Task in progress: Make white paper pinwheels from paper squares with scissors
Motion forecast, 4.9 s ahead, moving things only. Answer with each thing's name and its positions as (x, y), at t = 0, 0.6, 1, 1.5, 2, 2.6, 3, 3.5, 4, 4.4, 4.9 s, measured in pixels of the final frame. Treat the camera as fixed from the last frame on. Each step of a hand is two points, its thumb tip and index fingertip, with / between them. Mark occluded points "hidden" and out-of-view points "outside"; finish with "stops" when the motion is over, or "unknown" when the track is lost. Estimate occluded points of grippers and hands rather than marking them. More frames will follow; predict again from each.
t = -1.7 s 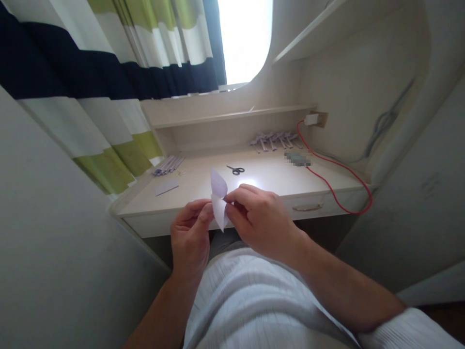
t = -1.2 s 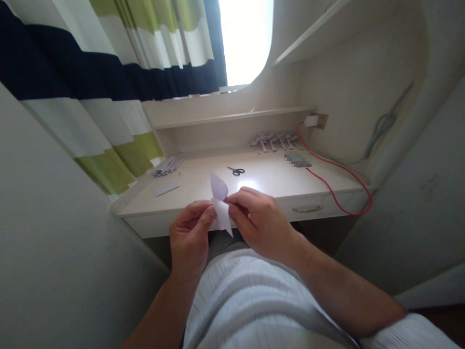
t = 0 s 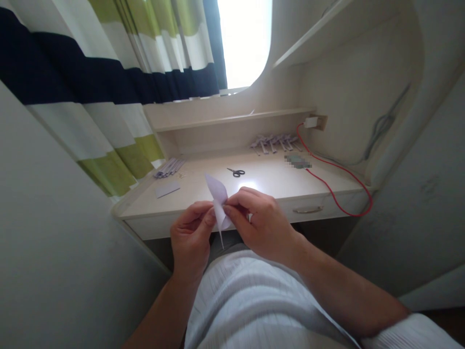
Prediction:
white paper pinwheel head: (219, 205) (219, 204) (220, 204) (223, 204) (229, 203) (220, 150) (214, 119) (225, 123) (233, 125) stops
left hand: (217, 211)/(215, 206) (218, 209)/(216, 205) (217, 209)/(216, 205) (223, 212)/(221, 205) (223, 212)/(224, 204) (218, 154)/(222, 152) (217, 122)/(217, 120) (228, 125)/(227, 123) (235, 128)/(234, 127) stops
right hand: (227, 207)/(227, 215) (227, 208)/(228, 216) (226, 206)/(230, 218) (227, 205)/(224, 215) (230, 201)/(227, 211) (223, 149)/(224, 159) (219, 119)/(218, 120) (229, 122)/(229, 124) (236, 125)/(235, 130) stops

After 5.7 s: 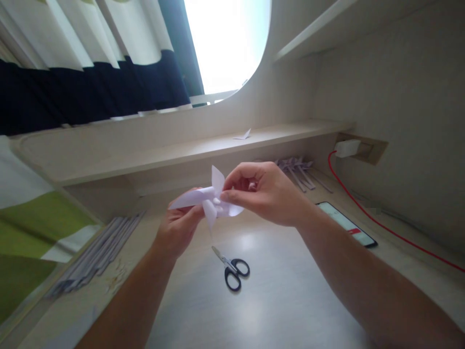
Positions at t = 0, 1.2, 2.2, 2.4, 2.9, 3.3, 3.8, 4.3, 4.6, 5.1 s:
white paper pinwheel head: (212, 199) (195, 186) (205, 192) (207, 198) (219, 274) (222, 302) (225, 303) (231, 305) (227, 310) (228, 302)
left hand: (213, 204)/(212, 196) (196, 189)/(198, 186) (212, 200)/(214, 194) (213, 203)/(218, 200) (214, 281)/(219, 286) (215, 303)/(218, 310) (208, 308)/(214, 312) (165, 289)/(169, 290) (124, 242)/(122, 243) (144, 228)/(139, 223)
right hand: (222, 197)/(222, 197) (214, 193)/(216, 170) (219, 187)/(215, 185) (216, 198)/(215, 195) (225, 275)/(224, 285) (227, 299)/(223, 306) (224, 302)/(229, 313) (228, 304)/(226, 307) (226, 310)/(234, 325) (229, 307)/(235, 319)

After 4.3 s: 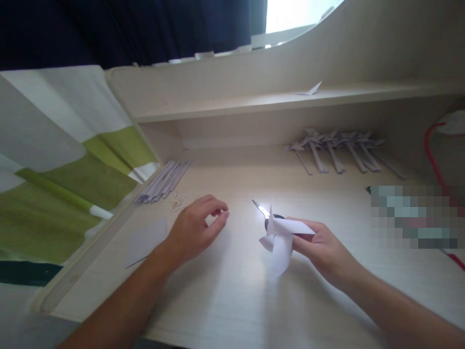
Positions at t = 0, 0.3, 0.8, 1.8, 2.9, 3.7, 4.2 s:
white paper pinwheel head: (280, 238) (275, 242) (279, 234) (304, 212) (300, 216) (289, 210) (240, 178)
rolled white paper stick: hidden hidden hidden (259, 210) (264, 222) (265, 223) (252, 233)
left hand: (223, 213)/(225, 215) (182, 177)/(179, 178) (193, 172)/(188, 167) (253, 210)/(258, 228) (258, 233)/(262, 233) (261, 235)/(267, 231) (250, 207)/(256, 214)
right hand: (278, 237)/(273, 240) (276, 241)/(281, 253) (280, 238)/(285, 248) (300, 214)/(299, 223) (295, 216)/(298, 228) (297, 216)/(296, 224) (250, 267)/(257, 272)

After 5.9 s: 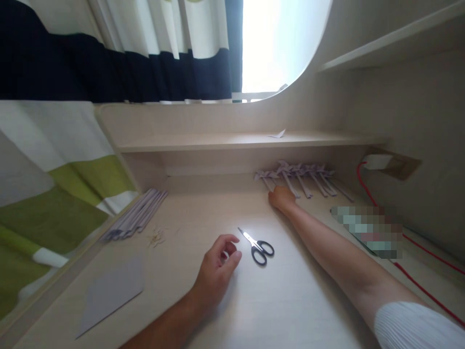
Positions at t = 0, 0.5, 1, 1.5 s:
left hand: (239, 250)/(239, 245) (223, 257)/(226, 247) (137, 294)/(135, 283) (137, 295)/(134, 287)
right hand: (271, 195)/(275, 192) (265, 206)/(269, 206) (253, 217)/(256, 219) (251, 220)/(254, 222)

